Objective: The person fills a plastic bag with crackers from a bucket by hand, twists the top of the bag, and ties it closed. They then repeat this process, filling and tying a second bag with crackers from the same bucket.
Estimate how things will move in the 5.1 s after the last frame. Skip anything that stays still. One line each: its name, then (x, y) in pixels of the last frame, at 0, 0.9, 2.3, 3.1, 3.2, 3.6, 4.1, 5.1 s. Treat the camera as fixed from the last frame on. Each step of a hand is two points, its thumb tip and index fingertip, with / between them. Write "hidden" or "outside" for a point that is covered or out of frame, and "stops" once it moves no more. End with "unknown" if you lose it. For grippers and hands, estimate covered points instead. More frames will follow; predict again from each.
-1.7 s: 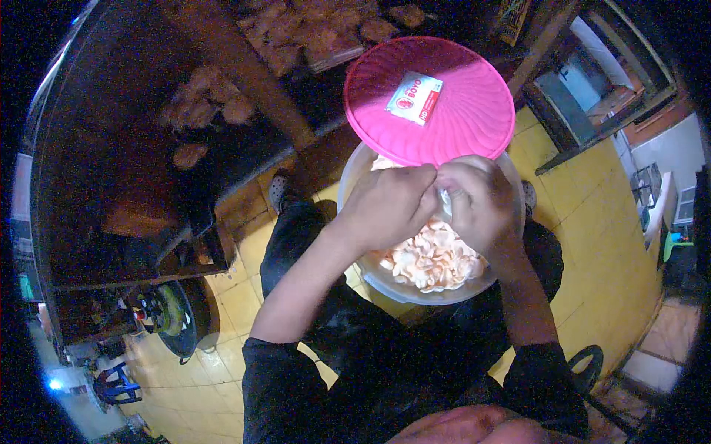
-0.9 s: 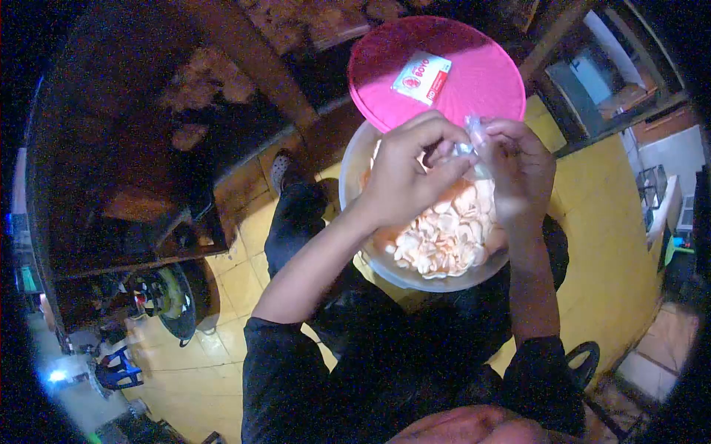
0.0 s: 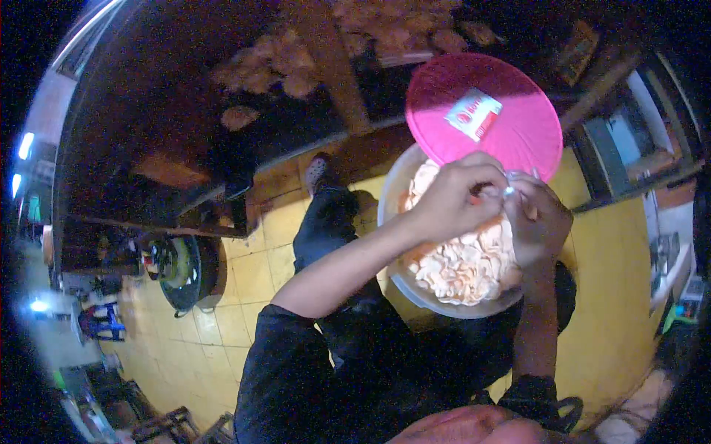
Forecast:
clear plastic cracker bag: (502, 200) (479, 206) (463, 214) (474, 243) (422, 254) hidden hidden hidden
Boyo pack of plastic bags: (473, 114) (473, 114) (473, 114) (473, 114) (473, 114) (473, 114) (477, 113) (484, 127)
left hand: (496, 200)/(501, 186) (473, 207)/(465, 194) (464, 193)/(471, 184) (466, 233)/(466, 225) (424, 219)/(422, 207) (257, 125)/(259, 91) (463, 134)/(470, 123) (475, 132)/(478, 125)
right hand: (508, 193)/(511, 181) (488, 199)/(488, 190) (478, 201)/(478, 197) (507, 202)/(498, 208) (497, 200)/(485, 197) (495, 182)/(499, 163) (484, 133)/(481, 133) (492, 134)/(493, 132)

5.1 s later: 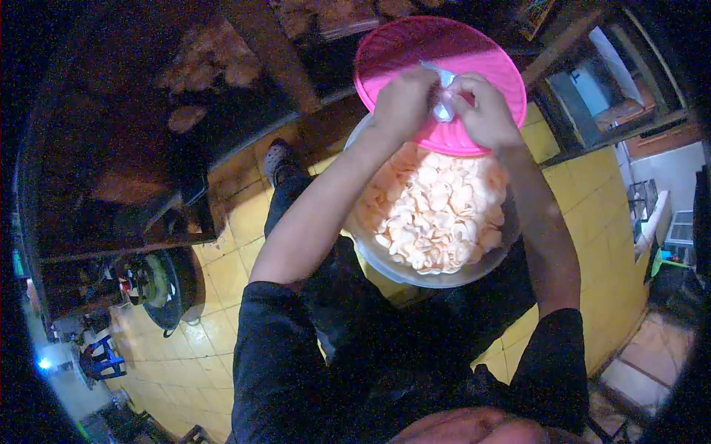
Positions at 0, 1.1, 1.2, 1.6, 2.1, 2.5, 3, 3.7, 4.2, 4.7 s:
clear plastic cracker bag: (443, 107) (478, 124) (474, 124) (419, 125) (435, 146) (456, 166) (392, 144) (428, 142) (445, 164) (432, 154)
Boyo pack of plastic bags: (440, 87) (426, 77) stops
single round cracker: hidden hidden hidden hidden hidden (461, 110) (453, 87) stops
handful of crackers: hidden hidden hidden hidden (484, 184) (479, 147) (470, 164) (478, 155) (452, 169) hidden
left hand: (431, 93)/(433, 86) (461, 112)/(459, 119) (462, 107)/(456, 103) (435, 139)/(445, 136) (414, 134)/(429, 136) (448, 150)/(464, 128) (472, 162)/(468, 127) (459, 170)/(481, 139) (451, 181)/(461, 142) (429, 154)/(440, 129)
right hand: (449, 92)/(450, 91) (497, 121)/(505, 118) (496, 125)/(504, 126) (473, 223)/(473, 174) (482, 196)/(475, 171) (487, 142)/(475, 133) (469, 176)/(464, 142) (469, 152)/(475, 113) (452, 168)/(447, 116) (456, 159)/(451, 118)

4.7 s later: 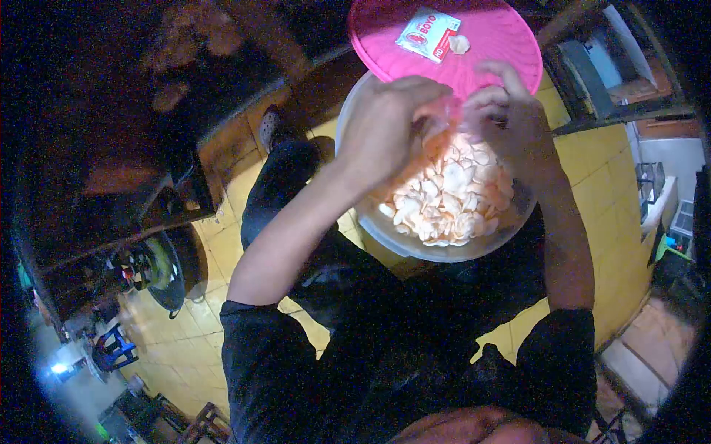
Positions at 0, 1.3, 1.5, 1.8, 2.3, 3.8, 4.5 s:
clear plastic cracker bag: (440, 117) (474, 168) (469, 134) (460, 127) (448, 129) (449, 126) (464, 136)
handful of crackers: hidden (479, 160) (472, 128) (474, 125) hidden (486, 134) hidden
left hand: (436, 117)/(449, 88) (495, 173)/(504, 122) (465, 141)/(479, 112) (452, 125)/(463, 105) (449, 115)/(460, 101) (462, 124)/(464, 106) (463, 145)/(472, 103)
right hand: (466, 123)/(460, 77) (474, 132)/(481, 107) (473, 142)/(469, 103) (469, 128)/(477, 90) (460, 129)/(468, 94) (469, 149)/(481, 116) (463, 131)/(457, 98)

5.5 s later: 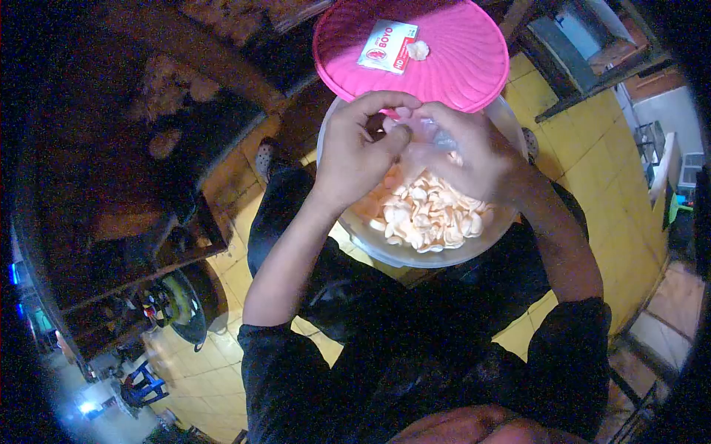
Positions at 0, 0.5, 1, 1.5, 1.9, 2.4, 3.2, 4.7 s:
clear plastic cracker bag: (420, 138) (407, 139) (418, 134) (424, 146) (445, 141) (429, 129) (409, 177) (334, 66)
handful of crackers: hidden hidden (456, 184) (459, 146) (448, 131) hidden hidden hidden
left hand: (401, 127)/(412, 107) (387, 115)/(385, 98) (395, 123)/(406, 115) (434, 154)/(439, 110) (446, 173)/(445, 112) (405, 133)/(412, 91) (434, 134)/(443, 133) (395, 65)/(418, 78)
right hand: (432, 138)/(423, 117) (460, 212)/(453, 159) (462, 204)/(455, 193) (461, 149)/(444, 140) (441, 140)/(451, 109) (443, 128)/(435, 105) (488, 49)/(465, 41) (443, 76)/(448, 86)

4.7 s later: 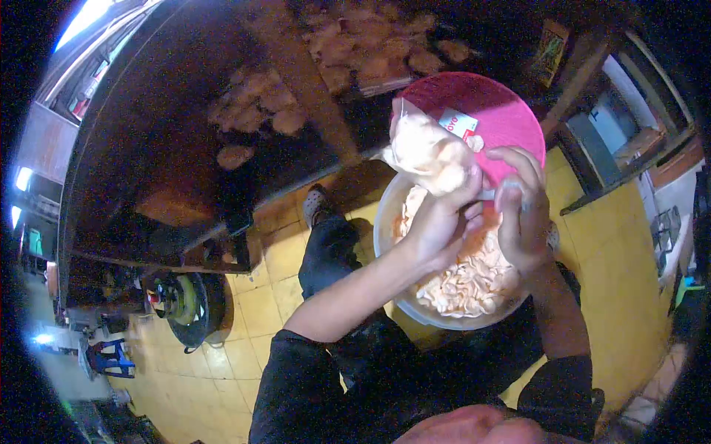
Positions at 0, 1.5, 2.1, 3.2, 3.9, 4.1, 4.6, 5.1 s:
clear plastic cracker bag: (429, 153) (431, 151) (453, 132) (461, 247) (469, 228) (469, 228) (465, 244) (476, 250)
left hand: (470, 163)/(482, 176) (432, 147)/(457, 147) (473, 167)/(475, 183) (455, 209)/(446, 201) (467, 206)/(462, 190) (469, 203)/(465, 187) (475, 210)/(470, 191) (477, 204)/(479, 193)
right hand: (502, 181)/(501, 186) (478, 203)/(495, 139) (519, 163)/(493, 158) (473, 185)/(479, 190) (482, 188)/(477, 178) (477, 191)/(471, 183) (490, 193)/(489, 180) (487, 197)/(492, 195)

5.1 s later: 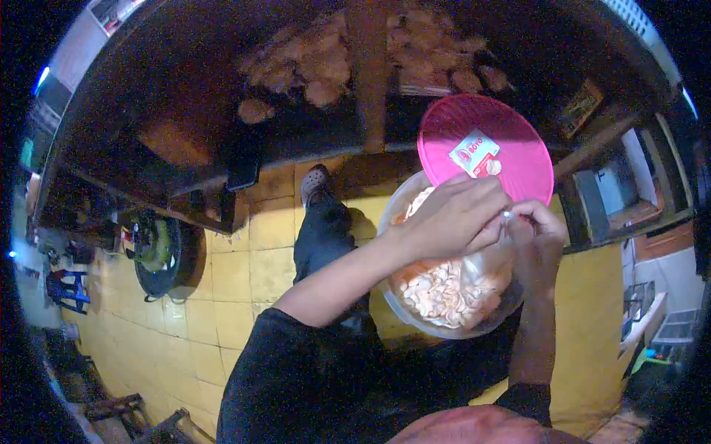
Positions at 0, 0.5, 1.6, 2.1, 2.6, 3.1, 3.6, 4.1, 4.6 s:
clear plastic cracker bag: (487, 260) (492, 251) (471, 242) (476, 238) (456, 223) (278, 80) hidden hidden hidden
left hand: (500, 218)/(504, 209) (488, 222)/(488, 212) (471, 211)/(471, 203) (478, 218)/(490, 203) (465, 240)/(474, 230) (301, 93)/(287, 84) (445, 160)/(457, 150) (473, 169)/(478, 155) (469, 176)/(476, 171)
right hand: (506, 215)/(510, 215) (503, 216)/(502, 211) (490, 220)/(492, 210) (491, 217)/(494, 217) (502, 212)/(489, 215) (500, 178)/(498, 166) (479, 216)/(472, 208) (481, 172)/(480, 164) (474, 181)/(475, 178)

